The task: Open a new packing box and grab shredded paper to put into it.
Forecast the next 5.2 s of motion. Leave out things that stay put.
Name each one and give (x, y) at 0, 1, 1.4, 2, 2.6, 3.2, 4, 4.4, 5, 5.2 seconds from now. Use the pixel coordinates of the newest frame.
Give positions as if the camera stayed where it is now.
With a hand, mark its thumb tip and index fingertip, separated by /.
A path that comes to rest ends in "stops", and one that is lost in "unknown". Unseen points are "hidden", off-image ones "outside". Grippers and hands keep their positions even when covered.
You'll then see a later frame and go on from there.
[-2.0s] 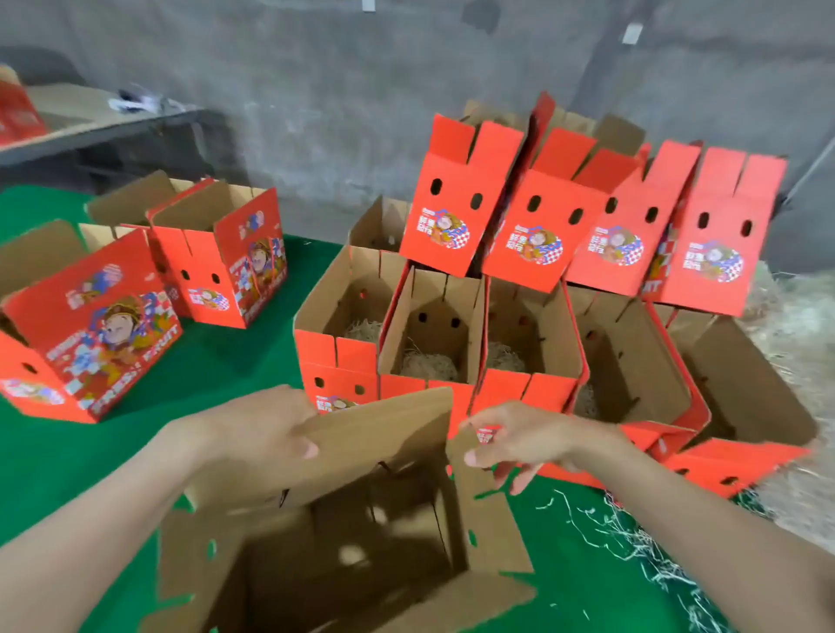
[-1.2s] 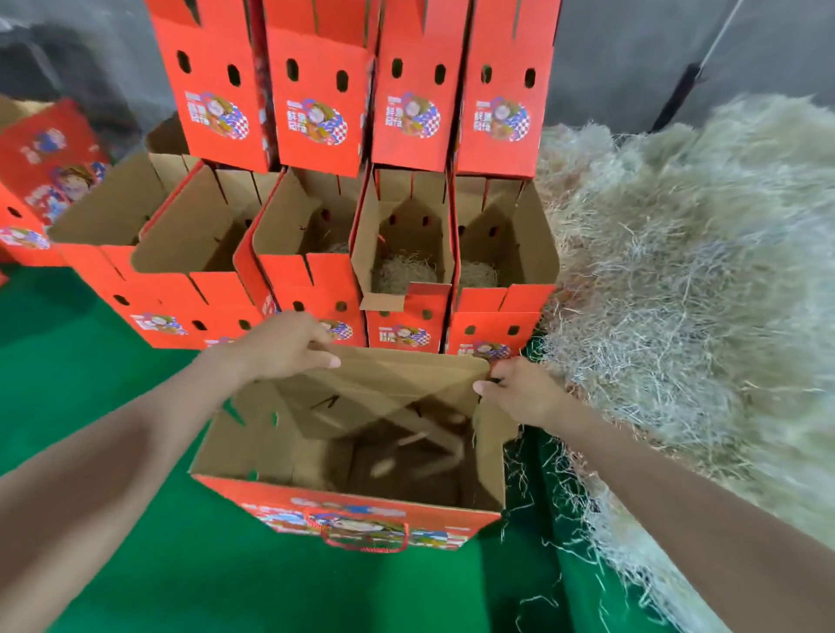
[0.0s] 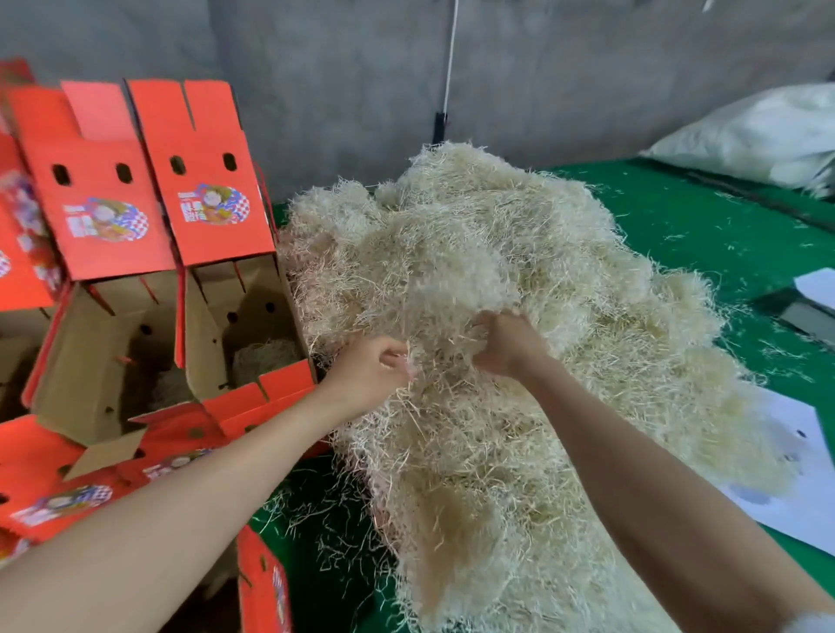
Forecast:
clump of shredded paper: (444, 320) (395, 330) (381, 319) (404, 261) (384, 293) (391, 291) (341, 276) (343, 249) (342, 230) (364, 274)
left hand: (415, 365)/(409, 344) (384, 322)/(372, 312) (369, 311)/(365, 299) (362, 277)/(356, 272) (437, 328)/(409, 339) (369, 282)/(376, 275) (307, 253)/(315, 251) (322, 225)/(330, 225) (317, 202)/(349, 205) (344, 277)/(346, 287)
right hand: (481, 357)/(471, 316) (466, 388)/(449, 359) (483, 384)/(466, 336) (498, 263)/(516, 237) (425, 333)/(411, 332) (483, 359)/(492, 353) (477, 340)/(486, 305) (408, 326)/(423, 315) (366, 361)/(391, 300) (451, 315)/(435, 293)

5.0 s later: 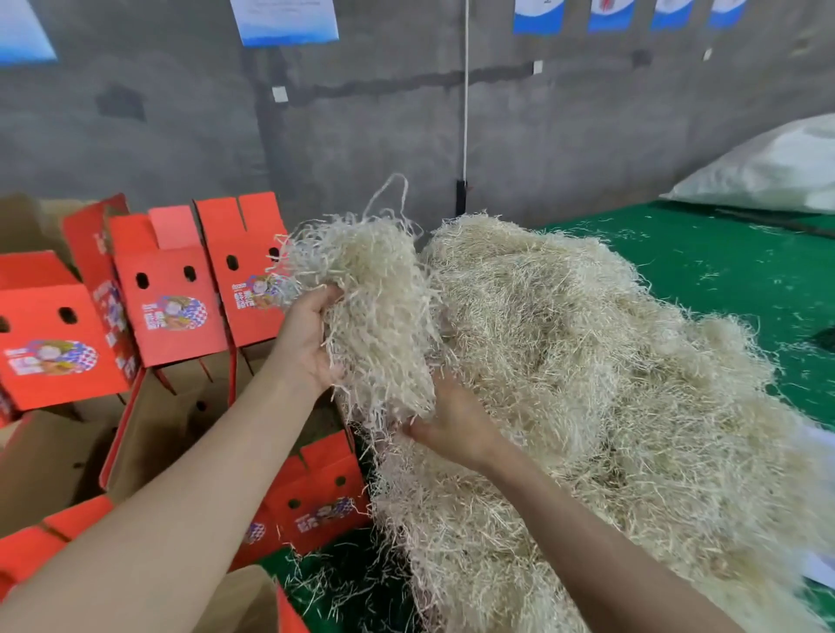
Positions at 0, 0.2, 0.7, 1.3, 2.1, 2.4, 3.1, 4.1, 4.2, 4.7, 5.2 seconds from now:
clump of shredded paper: (369, 313) (391, 350) (425, 387) (387, 332) (386, 276) (412, 321) (387, 276) outside outside outside outside
left hand: (346, 291)/(372, 294) (372, 355)/(373, 367) (390, 378)/(391, 393) (359, 304)/(390, 320) (358, 245)/(394, 250) (408, 299)/(428, 314) (393, 274)/(358, 284) outside outside outside outside
right hand: (397, 432)/(418, 371) (476, 380)/(459, 360) (502, 420)/(495, 392) (442, 393)/(458, 400) (454, 404)/(464, 316) (479, 367)/(463, 346) (522, 383)/(515, 352) outside outside outside/(139, 632) outside

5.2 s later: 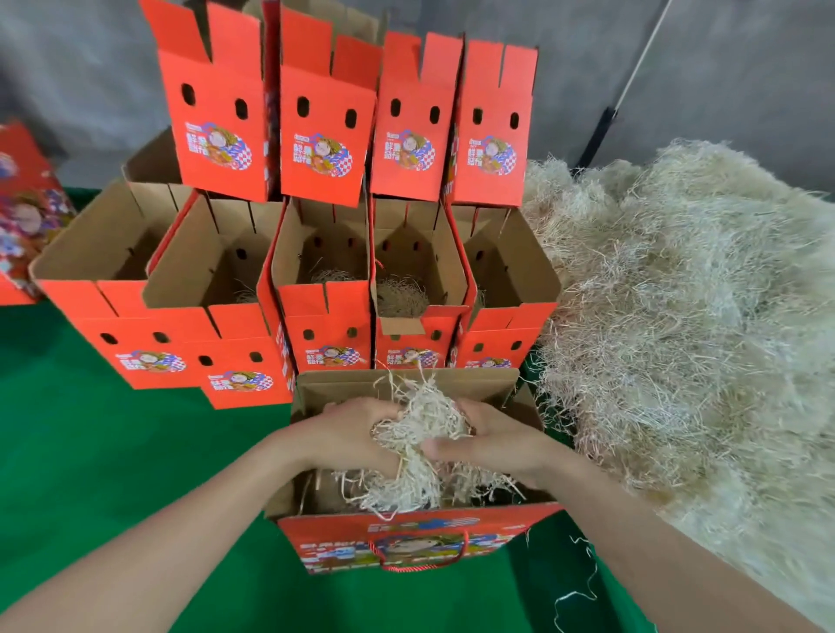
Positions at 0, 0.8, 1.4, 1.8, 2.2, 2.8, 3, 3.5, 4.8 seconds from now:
clump of shredded paper: (417, 450) (404, 446) (422, 448) (426, 445) (421, 447) (422, 442) (428, 450) (430, 439) (420, 448)
left hand: (397, 464)/(400, 398) (378, 445)/(376, 399) (409, 466)/(392, 396) (374, 438)/(369, 410) (415, 433)/(413, 420) (359, 404)/(361, 405) (403, 414)/(387, 404) (370, 419)/(371, 382) (384, 429)/(376, 383)
right hand: (419, 444)/(426, 398) (489, 418)/(473, 406) (438, 426)/(451, 434) (499, 434)/(482, 421) (447, 443)/(438, 432) (486, 436)/(489, 384) (456, 407)/(455, 390) (476, 409)/(496, 388) (446, 444)/(458, 408)

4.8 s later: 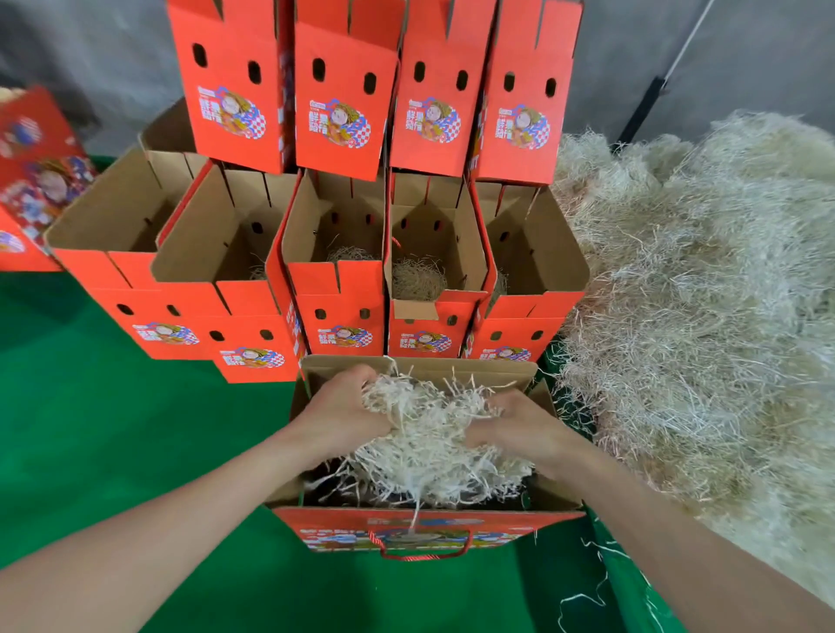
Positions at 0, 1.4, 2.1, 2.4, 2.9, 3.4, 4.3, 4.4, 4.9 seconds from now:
clump of shredded paper: (424, 441) (412, 440) (423, 440) (436, 446) (424, 449) (405, 483) (404, 486) stops
left hand: (388, 419)/(383, 370) (388, 423)/(390, 370) (323, 418)/(350, 381) (439, 434)/(408, 398) (373, 422)/(364, 385) (373, 458)/(372, 467) (354, 490)/(349, 485) (340, 490)/(338, 485) (325, 510)/(328, 502)
right hand: (451, 440)/(467, 401) (425, 456)/(430, 387) (494, 412)/(506, 391) (451, 396)/(477, 375) (490, 419)/(492, 381) (441, 447)/(436, 454) (471, 485)/(429, 490) (469, 484)/(445, 484) (485, 517)/(463, 520)

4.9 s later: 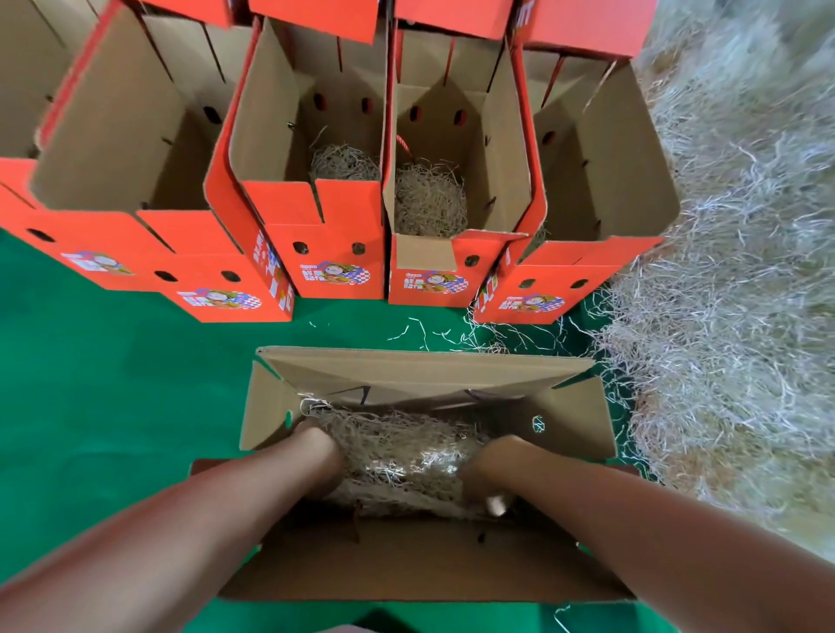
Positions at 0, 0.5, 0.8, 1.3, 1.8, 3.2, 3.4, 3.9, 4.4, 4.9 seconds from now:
red cardboard fruit box: (424, 472) (424, 472) (424, 472) (424, 472) (424, 472) (424, 472) (424, 472) (424, 472) (416, 468) (400, 497)
clump of shredded paper: (402, 462) (414, 469) (409, 465) (406, 460) (406, 467) (402, 470) (405, 474) (411, 496) outside outside
left hand: (315, 482)/(320, 466) (373, 479)/(423, 440) (365, 486)/(373, 467) (371, 479)/(386, 464) (339, 465)/(331, 461) (320, 472)/(317, 459) (326, 472)/(320, 458) (347, 461)/(354, 440) (346, 447)/(353, 402) (255, 423)/(249, 396)
right hand: (496, 498)/(469, 491) (457, 463)/(426, 448) (474, 476)/(467, 450) (465, 475)/(425, 457) (481, 461)/(466, 461) (484, 466)/(468, 459) (477, 444)/(464, 440) (480, 449)/(466, 443) (464, 397)/(448, 379) (473, 353)/(477, 344)

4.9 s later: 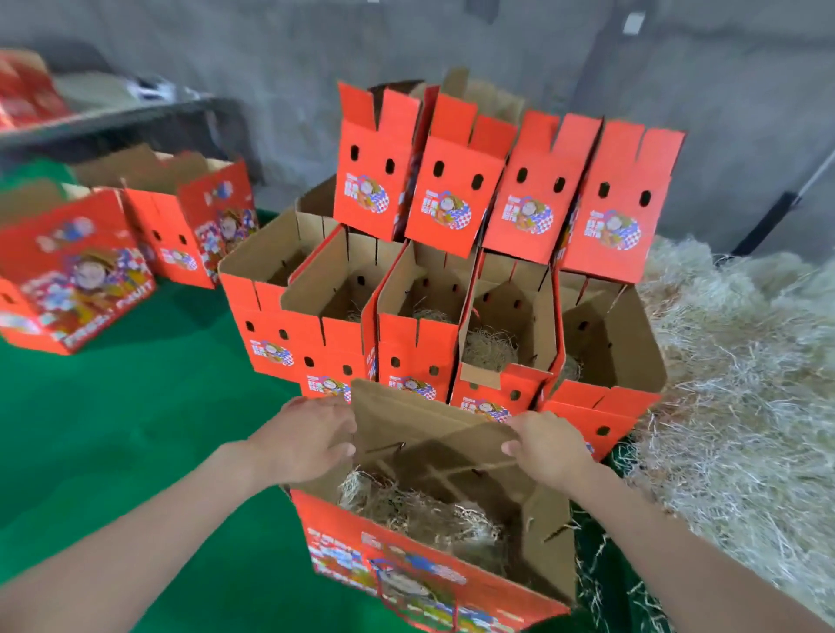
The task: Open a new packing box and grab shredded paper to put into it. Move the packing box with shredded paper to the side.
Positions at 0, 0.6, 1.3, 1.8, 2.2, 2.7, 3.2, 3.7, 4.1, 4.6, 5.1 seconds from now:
red cardboard fruit box: (437, 516) (376, 458) (142, 345) (104, 260) (173, 209) (231, 211) (260, 220) (263, 213) stops
red cardboard fruit box: (196, 219) (196, 219) (196, 219) (196, 219) (196, 219) (196, 219) (199, 220) (202, 243) (177, 292) (229, 400) (400, 534)
left hand: (358, 439)/(356, 425) (382, 495)/(351, 477) (142, 352)/(94, 295) (67, 294)/(47, 246) (129, 214)/(140, 186) (210, 231)/(222, 221) (189, 216)/(196, 199) (199, 230)/(208, 221) (115, 215)/(119, 187) (167, 287)/(187, 265) (359, 430)/(351, 428)
right hand: (504, 440)/(508, 437) (459, 430)/(460, 435) (263, 369)/(259, 365) (171, 303)/(187, 303) (204, 228)/(226, 230) (234, 241)/(229, 206) (259, 235)/(256, 217) (200, 197)/(210, 220) (182, 250)/(190, 253) (252, 336)/(254, 340) (458, 449)/(468, 463)

